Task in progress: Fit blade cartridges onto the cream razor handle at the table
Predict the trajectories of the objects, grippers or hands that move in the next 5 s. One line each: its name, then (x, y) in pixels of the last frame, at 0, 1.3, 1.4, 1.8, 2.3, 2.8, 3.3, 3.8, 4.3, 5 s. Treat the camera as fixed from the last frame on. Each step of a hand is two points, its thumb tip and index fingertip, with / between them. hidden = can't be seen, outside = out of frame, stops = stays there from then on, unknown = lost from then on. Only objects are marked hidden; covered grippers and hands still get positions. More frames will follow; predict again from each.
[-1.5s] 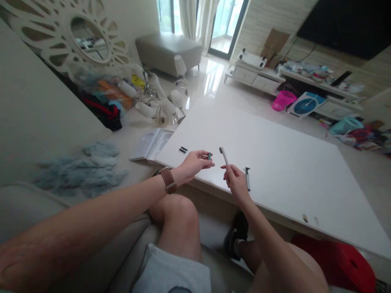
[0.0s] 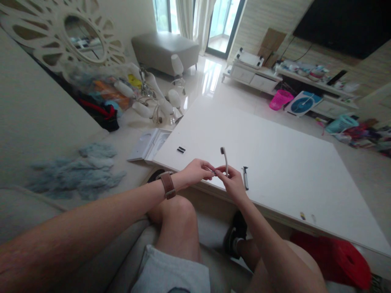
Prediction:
cream toothbrush: (226, 161) (219, 163) (216, 165) (221, 161) (219, 164) (221, 162) (224, 159) (221, 163) (220, 164) (219, 166)
green-edged blade cartridge: (213, 172) (208, 159) (207, 159) (208, 160) (208, 161) stops
left hand: (215, 176)/(217, 174) (209, 159)/(209, 158) (209, 159)/(209, 157) (211, 160)/(209, 159) (211, 162)/(210, 161) stops
right hand: (216, 171)/(215, 172) (221, 169)/(215, 172) (219, 170)/(216, 176) (224, 167)/(221, 174) (222, 168)/(221, 177) (224, 168)/(223, 176) (227, 166)/(224, 175) (225, 168)/(225, 177) stops

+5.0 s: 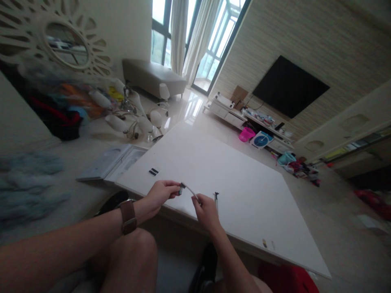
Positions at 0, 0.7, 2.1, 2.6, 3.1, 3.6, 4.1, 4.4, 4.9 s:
cream toothbrush: (192, 192) (196, 187) (196, 188) (200, 187) (182, 187) stops
green-edged blade cartridge: (181, 190) (180, 189) (179, 185) (182, 191) (183, 198) (187, 200) stops
silver and black razor handle: (216, 202) (216, 202) (216, 202) (216, 202) (216, 202) (216, 202) (217, 204) (208, 200) (198, 200)
left hand: (183, 189)/(184, 189) (183, 189)/(183, 188) (182, 186)/(180, 184) (184, 192)/(183, 190) (185, 198)/(186, 197) (187, 201)/(189, 200) stops
right hand: (195, 196)/(196, 207) (201, 192)/(198, 197) (200, 192)/(198, 199) (200, 192)/(199, 190) (184, 191)/(185, 191) (189, 186)/(191, 188) (216, 207)/(220, 206) (208, 202)/(210, 203) (197, 201)/(200, 199)

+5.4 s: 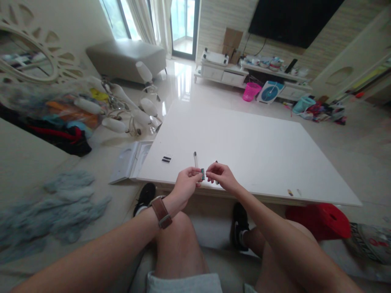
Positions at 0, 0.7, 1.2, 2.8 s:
green-edged blade cartridge: (202, 174) (202, 173) (203, 173) (243, 169)
left hand: (205, 174)/(203, 173) (207, 175)/(206, 173) (206, 177)/(206, 173) (190, 253)/(197, 224)
right hand: (205, 174)/(208, 174) (205, 174)/(205, 174) (203, 175)/(203, 174) (246, 170)/(244, 171)

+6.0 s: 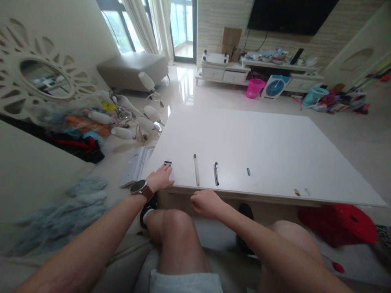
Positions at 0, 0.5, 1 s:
black blade cartridge: (168, 162) (179, 173) (180, 177)

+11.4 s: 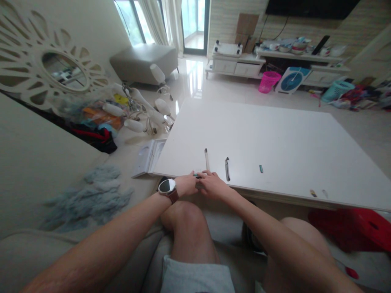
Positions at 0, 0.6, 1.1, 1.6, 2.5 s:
black blade cartridge: (198, 177) (197, 177) (196, 176) (207, 167) (209, 169)
left hand: (196, 190)/(201, 184) (196, 191)/(199, 187) (197, 192)/(200, 187) (192, 184)/(191, 171) (188, 181)/(186, 174)
right hand: (202, 189)/(196, 182) (202, 181)/(199, 181) (202, 183)/(197, 181) (210, 175)/(208, 172) (212, 178)/(209, 175)

